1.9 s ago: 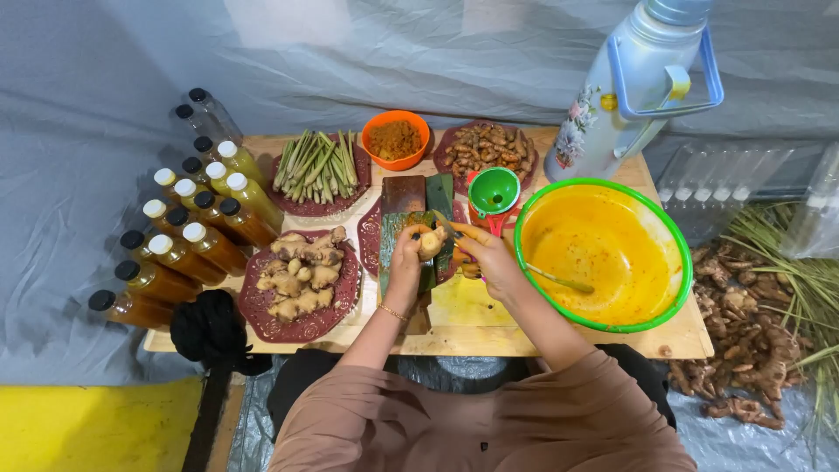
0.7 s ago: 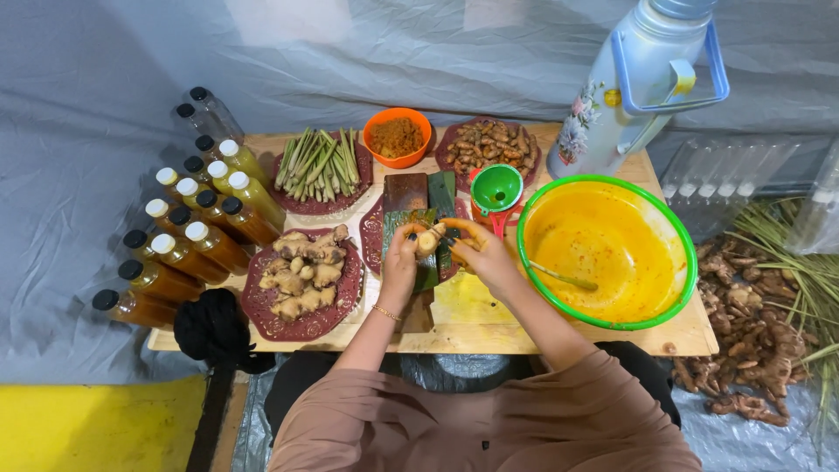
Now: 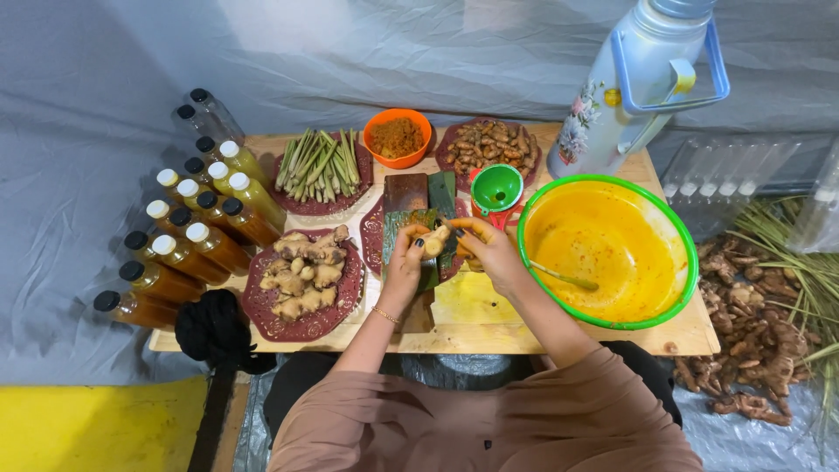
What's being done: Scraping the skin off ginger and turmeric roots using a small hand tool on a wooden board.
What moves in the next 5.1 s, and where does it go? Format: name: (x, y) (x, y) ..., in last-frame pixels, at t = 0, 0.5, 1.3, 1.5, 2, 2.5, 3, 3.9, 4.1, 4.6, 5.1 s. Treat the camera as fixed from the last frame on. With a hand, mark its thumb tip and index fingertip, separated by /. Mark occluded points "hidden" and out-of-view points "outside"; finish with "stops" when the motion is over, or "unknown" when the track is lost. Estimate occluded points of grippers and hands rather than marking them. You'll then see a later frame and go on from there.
pale knobbly ginger root: (434, 240) (432, 247) (430, 247) (430, 248) (430, 250) (432, 252) (434, 252) (430, 255) (427, 256) (428, 244) (435, 241)
small paring knife: (458, 232) (453, 238) (455, 235) (455, 238) (455, 238) (458, 235) (446, 234) (448, 247) (450, 252) (456, 247) (459, 244)
left hand: (422, 238)/(428, 228) (421, 242)/(431, 230) (411, 234)/(428, 234) (409, 230)/(429, 233) (400, 227)/(436, 245) (402, 226)/(435, 248) (408, 229)/(435, 247) (404, 228)/(433, 245) (400, 225)/(430, 241) (406, 232)/(417, 231) (439, 247)/(431, 233)
right hand: (462, 232)/(452, 222) (454, 238)/(446, 225) (462, 236)/(451, 224) (455, 240)/(449, 219) (453, 239)/(447, 221) (463, 232)/(454, 220) (460, 242)/(449, 231) (452, 246)/(450, 229) (451, 252)/(449, 229) (457, 247)/(456, 222) (463, 241)/(456, 228)

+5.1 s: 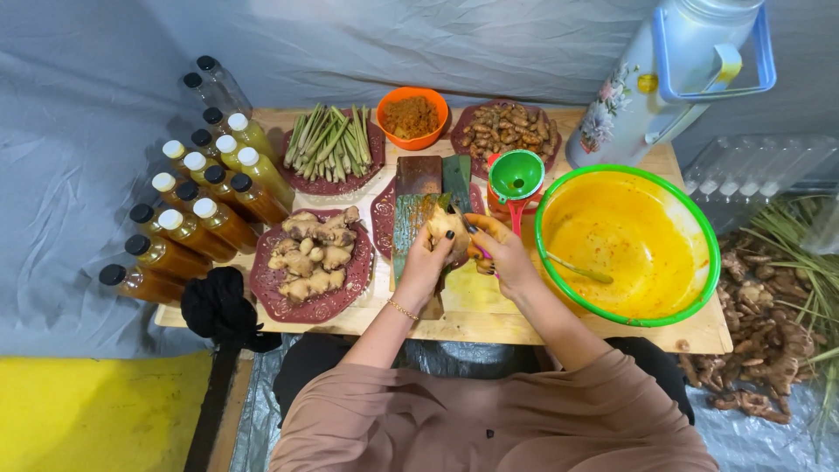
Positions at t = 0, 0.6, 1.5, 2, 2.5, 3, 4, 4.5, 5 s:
left hand: (449, 236)/(441, 220) (452, 242)/(437, 214) (453, 247)/(446, 214) (450, 248)/(444, 215) (451, 242)/(436, 216) (446, 239)/(433, 217) (427, 227)/(435, 223) (433, 227)/(435, 221) (435, 228)/(432, 219)

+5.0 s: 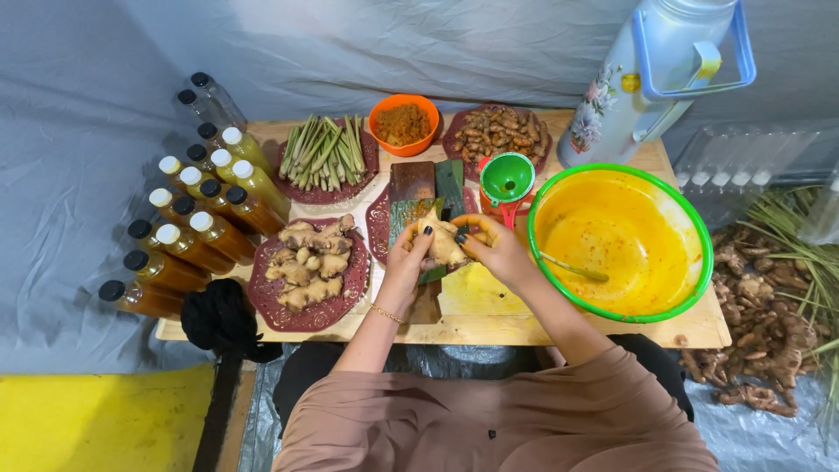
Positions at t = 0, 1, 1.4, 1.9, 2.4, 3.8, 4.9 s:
pale knobbly ginger root: (442, 241) (389, 223) (386, 223) (392, 219) (397, 219) (409, 220) (442, 233)
small paring knife: (467, 235) (464, 252) (472, 262) (503, 255) (472, 259) (482, 274) (471, 246)
left hand: (427, 230)/(425, 221) (387, 220)/(371, 220) (381, 218)/(367, 220) (384, 215)/(372, 217) (390, 213)/(377, 215) (396, 216)/(389, 215) (418, 228)/(427, 229)
right hand: (463, 239)/(457, 217) (471, 266)/(465, 240) (487, 283)/(477, 246) (490, 277)/(486, 246) (475, 261)/(476, 254) (484, 288)/(481, 273) (466, 248)/(462, 216)

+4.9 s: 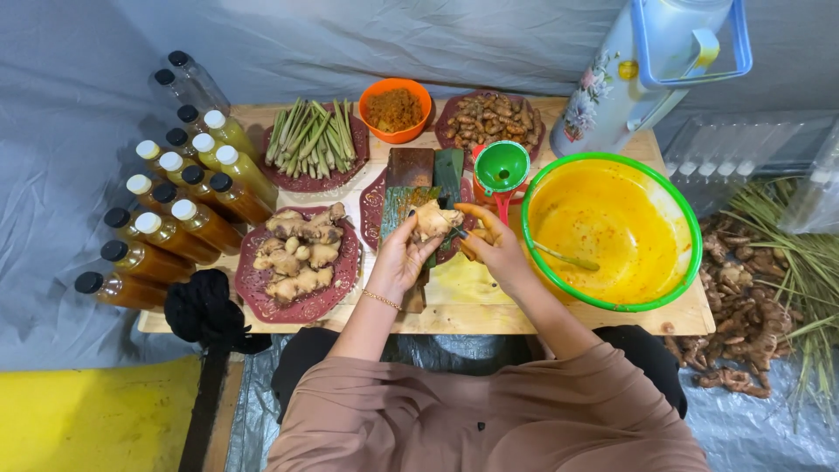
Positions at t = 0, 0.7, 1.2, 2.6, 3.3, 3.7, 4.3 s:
pale knobbly ginger root: (435, 222) (434, 223) (435, 226) (435, 226) (418, 219) (401, 216) (410, 215)
small paring knife: (467, 235) (461, 228) (457, 223) (454, 224) (467, 205) (467, 219) (467, 215)
left hand: (411, 216)/(420, 217) (412, 217)/(422, 218) (415, 219)/(423, 222) (416, 217)/(424, 223) (395, 218)/(399, 218) (389, 218)/(382, 213) (416, 224)/(393, 205)
right hand: (461, 236)/(458, 203) (465, 235)/(456, 221) (467, 230)/(455, 222) (468, 231)/(459, 226) (473, 209)/(463, 198) (460, 224)/(460, 220) (463, 229)/(465, 189)

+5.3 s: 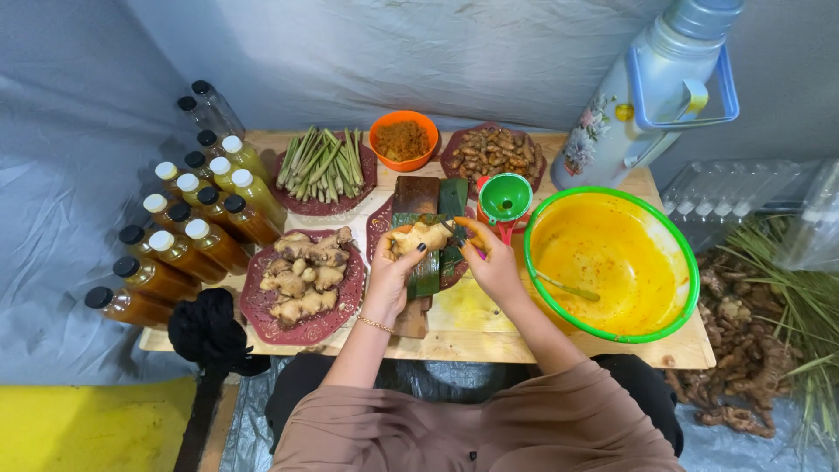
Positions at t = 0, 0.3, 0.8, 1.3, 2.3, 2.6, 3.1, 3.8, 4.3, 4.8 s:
pale knobbly ginger root: (421, 237) (421, 239) (421, 242) (424, 244) (422, 239) (434, 237) (443, 238) stops
left hand: (426, 251)/(405, 227) (425, 251)/(405, 228) (425, 254)/(407, 231) (427, 256)/(407, 230) (411, 245)/(404, 242) (418, 246)/(413, 240) (433, 250)/(423, 242) (433, 252)/(425, 244) (433, 251)/(429, 241) (430, 248)/(427, 231)

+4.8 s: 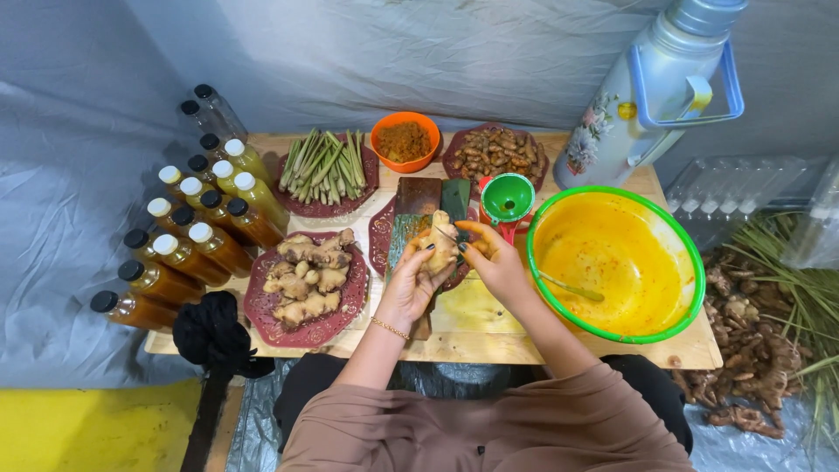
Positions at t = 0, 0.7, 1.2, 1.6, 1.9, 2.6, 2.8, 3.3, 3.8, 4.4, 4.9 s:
pale knobbly ginger root: (440, 243) (437, 240) (438, 237) (424, 244) (422, 251) (423, 248) (425, 247) (426, 246) (428, 250) (437, 253) (444, 249)
small paring knife: (459, 241) (453, 242) (468, 241) (458, 247) (461, 250) (467, 255) (468, 255) (465, 260) (477, 249) (459, 255) (449, 263)
left hand: (431, 249)/(428, 233) (427, 246)/(423, 232) (430, 248)/(422, 220) (395, 228)/(416, 233) (395, 225)/(419, 238) (431, 235)/(427, 249) (438, 237)/(427, 246) (441, 238)/(430, 239) (398, 228)/(422, 237) (399, 229)/(435, 239) (476, 274)/(447, 235)
right hand: (463, 249)/(462, 221) (462, 249)/(454, 229) (470, 245)/(460, 225) (465, 252)/(453, 248) (463, 256)/(453, 248) (453, 273)/(452, 268) (454, 272)/(453, 269) (453, 273)/(454, 267) (469, 259)/(467, 257) (465, 260)/(453, 233) (459, 267)/(453, 229)

